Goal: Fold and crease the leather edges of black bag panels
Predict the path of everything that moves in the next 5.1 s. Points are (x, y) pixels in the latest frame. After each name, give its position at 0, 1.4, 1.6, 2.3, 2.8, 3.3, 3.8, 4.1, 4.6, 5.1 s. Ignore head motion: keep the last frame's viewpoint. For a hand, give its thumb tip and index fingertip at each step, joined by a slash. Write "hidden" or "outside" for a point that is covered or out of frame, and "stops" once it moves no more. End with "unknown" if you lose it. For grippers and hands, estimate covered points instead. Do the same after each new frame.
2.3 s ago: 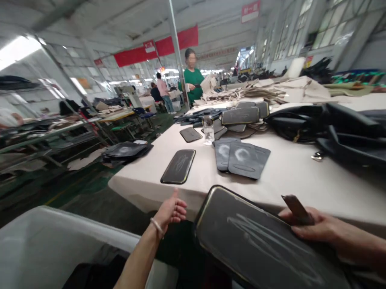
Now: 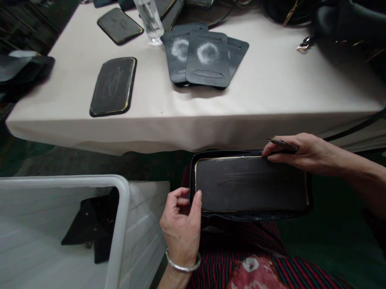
wooden creasing tool with grey tape: (283, 145) (230, 201) (344, 185) (330, 195) (332, 180) (328, 190) (330, 203) (330, 207) (320, 212) (308, 219)
black rectangular panel with yellow edges: (251, 185) (237, 184) (253, 190) (258, 194) (256, 189) (251, 189) (249, 192) (248, 192) (245, 184) (240, 183)
left hand: (199, 194)/(186, 191) (192, 193)/(192, 181) (225, 180)/(226, 169) (312, 170)/(298, 165) (289, 210)/(305, 179) (300, 214)/(308, 178) (292, 213)/(309, 189) (299, 208)/(309, 187) (299, 191)/(307, 180) (293, 190)/(303, 187)
right hand: (269, 161)/(264, 158) (242, 188)/(236, 183) (319, 181)/(308, 172) (315, 190)/(309, 191) (320, 175)/(310, 182) (312, 190)/(305, 185) (324, 197)/(316, 206) (320, 202)/(313, 201) (320, 210)/(311, 199) (314, 216)/(302, 199)

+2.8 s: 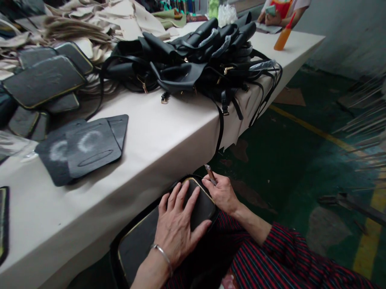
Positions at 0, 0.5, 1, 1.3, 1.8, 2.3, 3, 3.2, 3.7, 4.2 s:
wooden creasing tool with grey tape: (212, 176) (213, 184) (217, 193) (217, 197) (216, 204) (213, 216) (179, 186) (181, 189) (185, 188) (188, 191)
black rectangular panel with yellow edges: (164, 231) (161, 235) (162, 239) (161, 239) (157, 234) (157, 234) (167, 231) (165, 232) (165, 230) (171, 227)
left hand: (205, 218)/(198, 188) (210, 215)/(200, 185) (205, 220)/(204, 193) (204, 213)/(203, 191) (200, 200)/(201, 186) (198, 201)/(204, 192) (121, 228)/(125, 224) (118, 239)/(129, 226) (146, 233)/(149, 210) (173, 208)/(172, 190)
right hand: (203, 179)/(204, 186) (203, 194)/(204, 189) (211, 193)/(215, 201) (212, 198)/(208, 201) (216, 202)/(209, 199) (217, 209)/(205, 204) (174, 180)/(177, 182) (175, 183)/(178, 183) (186, 180)/(179, 185) (189, 185)/(179, 186)

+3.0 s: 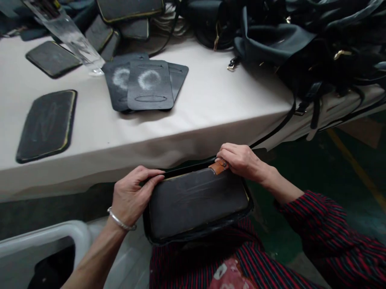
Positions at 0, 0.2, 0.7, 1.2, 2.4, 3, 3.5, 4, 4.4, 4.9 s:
wooden creasing tool with grey tape: (220, 166) (223, 171) (229, 172) (229, 176) (278, 209) (274, 206) (268, 207) (259, 213) (316, 165) (286, 165)
black rectangular panel with yellow edges: (198, 201) (196, 201) (197, 199) (201, 199) (195, 208) (197, 205) (191, 204) stops
left hand: (160, 176)/(162, 174) (155, 184)/(165, 178) (180, 193)/(186, 173) (211, 184)/(212, 166) (240, 210)/(260, 208) (244, 176)/(250, 164) (240, 166)/(242, 176) (236, 199)/(248, 190) (234, 208)/(253, 197) (239, 208)/(248, 199)
right hand: (219, 157)/(219, 161) (220, 162)/(220, 163) (233, 164)/(223, 165) (232, 170)/(222, 166) (262, 204)/(259, 206) (257, 202)/(253, 202) (254, 201)/(252, 195) (253, 206)/(247, 202) (299, 150)/(285, 171) (273, 154)/(268, 173)

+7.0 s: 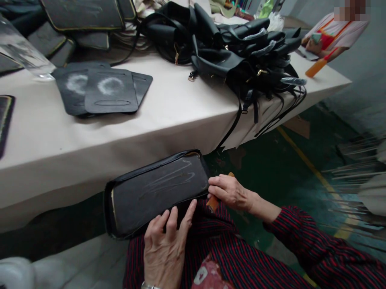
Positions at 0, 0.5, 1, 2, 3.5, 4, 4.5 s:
wooden creasing tool with grey tape: (217, 197) (228, 178) (218, 180) (240, 158) (185, 149) (215, 124) (208, 122)
black rectangular panel with yellow edges: (159, 193) (157, 194) (156, 193) (160, 192) (159, 192) (161, 185) (161, 187)
left hand: (182, 225)/(194, 205) (204, 201)/(203, 197) (206, 188)/(206, 187) (208, 187)/(200, 177) (185, 165)/(190, 158) (184, 167)/(190, 152) (187, 167)/(194, 154)
right hand: (209, 194)/(208, 194) (221, 167)/(224, 168) (216, 162)/(217, 168) (247, 149)/(243, 154) (192, 154)/(185, 155) (212, 122)/(211, 122) (202, 119)/(205, 124)

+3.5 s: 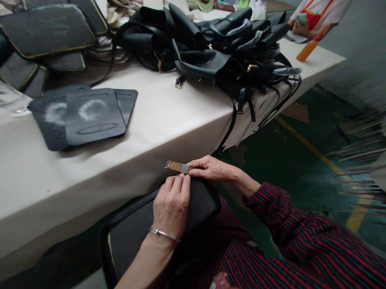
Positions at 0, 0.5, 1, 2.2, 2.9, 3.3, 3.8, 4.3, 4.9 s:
wooden creasing tool with grey tape: (183, 169) (210, 137) (203, 138) (124, 260) (130, 270) (121, 269) (78, 237) (94, 241) (99, 243)
black rectangular panel with yellow edges: (160, 226) (162, 216) (162, 218) (148, 227) (144, 232) (142, 231) (148, 229) (147, 228) (141, 238)
left hand: (185, 187)/(190, 177) (185, 189)/(189, 171) (188, 187)/(193, 171) (100, 281)/(107, 264) (101, 278)/(109, 260) (104, 251)/(102, 242) (105, 256)/(108, 239) (109, 255)/(111, 238) (64, 245)/(94, 226)
right hand: (191, 173)/(184, 175) (208, 136)/(206, 135) (195, 136)/(200, 140) (128, 239)/(114, 239) (135, 246)/(112, 255) (131, 246)/(117, 247) (88, 228)/(85, 230) (103, 228)/(95, 236) (109, 228)/(94, 238)

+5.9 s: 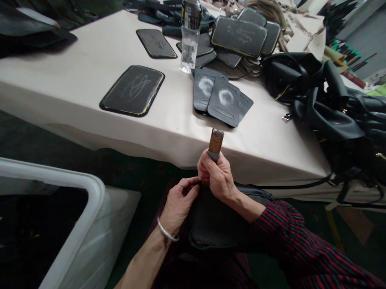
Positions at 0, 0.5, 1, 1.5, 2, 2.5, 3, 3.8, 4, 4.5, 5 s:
wooden creasing tool with grey tape: (213, 151) (210, 150) (198, 154) (230, 203) (192, 211) (186, 215) (224, 213) (191, 240) (196, 233) (212, 233) (212, 237)
black rectangular panel with yellow edges: (232, 220) (237, 224) (211, 208) (240, 221) (242, 223) (239, 218) (240, 217) (238, 213) (238, 212) (240, 214) (238, 215)
left hand: (201, 185)/(201, 178) (200, 185)/(200, 179) (203, 205)/(192, 192) (187, 249)/(188, 230) (193, 252)/(201, 253) (192, 245)/(201, 246) (200, 245)/(188, 231) (193, 241)/(182, 227) (188, 239)/(183, 225) (193, 238)/(196, 228) (190, 236)/(193, 232)
right hand: (203, 154)/(206, 162) (198, 156)/(203, 166) (192, 164)/(196, 170) (228, 216)/(225, 222) (202, 236)/(203, 218) (199, 232)/(199, 218) (233, 237)/(226, 236) (196, 252)/(189, 270) (203, 249)/(195, 267) (204, 238)/(198, 260) (199, 237)/(191, 257)

